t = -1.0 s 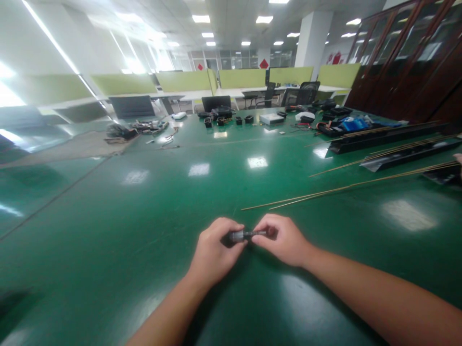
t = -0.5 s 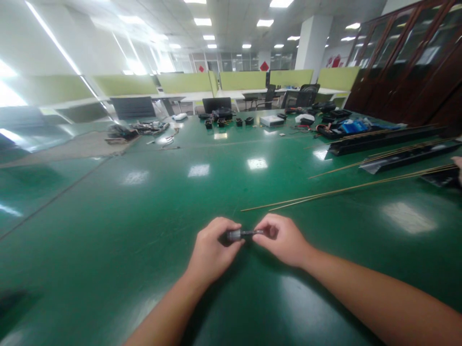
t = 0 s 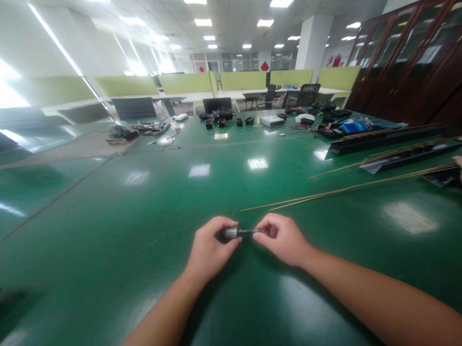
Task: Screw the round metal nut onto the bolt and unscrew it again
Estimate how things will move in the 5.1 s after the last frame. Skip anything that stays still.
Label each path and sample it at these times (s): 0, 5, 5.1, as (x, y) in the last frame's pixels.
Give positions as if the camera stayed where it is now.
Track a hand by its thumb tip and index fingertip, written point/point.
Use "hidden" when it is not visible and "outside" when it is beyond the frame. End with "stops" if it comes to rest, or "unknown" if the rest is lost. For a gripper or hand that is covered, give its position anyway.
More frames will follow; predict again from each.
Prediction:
right hand: (256, 235)/(257, 234) (249, 276)/(244, 267) (249, 274)/(245, 266)

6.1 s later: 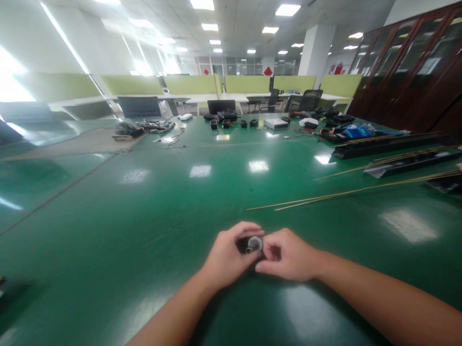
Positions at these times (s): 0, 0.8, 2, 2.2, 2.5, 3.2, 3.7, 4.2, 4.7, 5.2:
metal bolt with grey collar: (253, 245) (254, 235) (252, 238) stops
left hand: (263, 253)/(262, 232) (265, 250)/(259, 224) (258, 247)/(257, 235) (258, 245)/(258, 233) (255, 243)/(254, 233) (258, 245)/(254, 236) stops
right hand: (258, 271)/(274, 264) (258, 266)/(272, 259) (259, 258)/(268, 256) (259, 250)/(267, 244) (265, 245)/(260, 232) (266, 245)/(260, 235) (265, 245)/(261, 240) stops

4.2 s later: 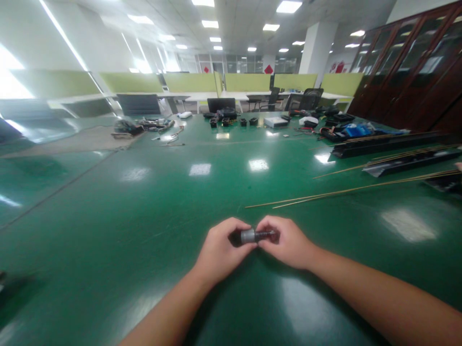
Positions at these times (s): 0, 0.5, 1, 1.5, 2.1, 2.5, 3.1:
metal bolt with grey collar: (249, 236) (249, 237) (249, 237) (248, 234) (243, 231) (241, 229) (234, 222)
left hand: (253, 242)/(250, 233) (253, 244)/(250, 233) (253, 244)/(250, 233) (252, 241)/(250, 230) (248, 238)/(246, 227) (246, 235)/(243, 225) (243, 227)/(236, 219)
right hand: (264, 243)/(258, 237) (264, 241)/(260, 238) (265, 241)/(260, 238) (263, 239)/(261, 236) (260, 234)/(261, 234) stops

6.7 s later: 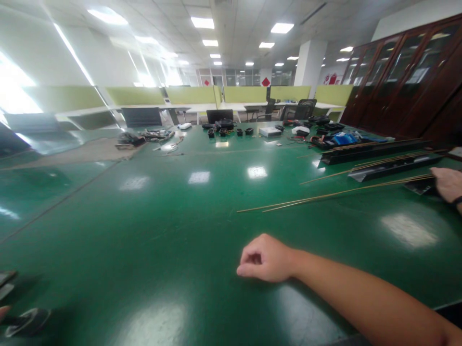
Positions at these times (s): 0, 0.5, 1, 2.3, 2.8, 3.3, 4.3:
metal bolt with grey collar: hidden hidden (146, 233) (239, 235) (239, 237) (238, 228) (233, 230)
right hand: (238, 276)/(243, 274) (238, 279)/(243, 275) (239, 274)/(242, 272) (245, 246)/(251, 250) (245, 245)/(249, 247) (244, 246)/(247, 243) (245, 252)/(242, 245)

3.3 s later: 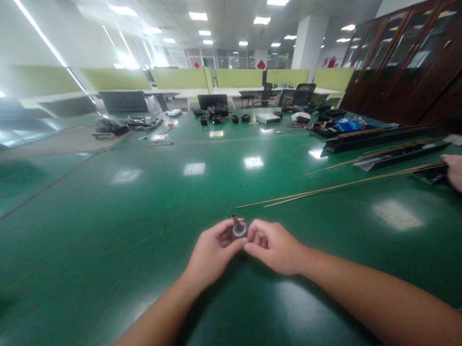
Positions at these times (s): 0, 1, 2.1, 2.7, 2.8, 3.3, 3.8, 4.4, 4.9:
metal bolt with grey collar: (238, 228) (233, 232) (235, 226) (237, 233) (237, 234) stops
right hand: (247, 248)/(249, 245) (248, 255)/(244, 247) (250, 250)/(242, 237) (254, 240)/(248, 227) (254, 240)/(248, 229) (253, 241)/(247, 237) stops

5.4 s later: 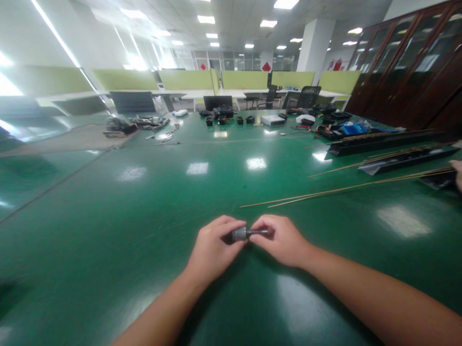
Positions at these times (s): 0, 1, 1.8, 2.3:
metal bolt with grey collar: (240, 234) (237, 229) (232, 226) (224, 218)
small round metal nut: (250, 233) (255, 228) (256, 227) (259, 226)
left hand: (244, 237)/(249, 228) (241, 234)/(245, 223) (237, 231)/(240, 220) (233, 222)/(227, 213)
right hand: (253, 238)/(252, 236) (255, 234)/(254, 232) (257, 231)/(256, 229) (255, 230)/(256, 228)

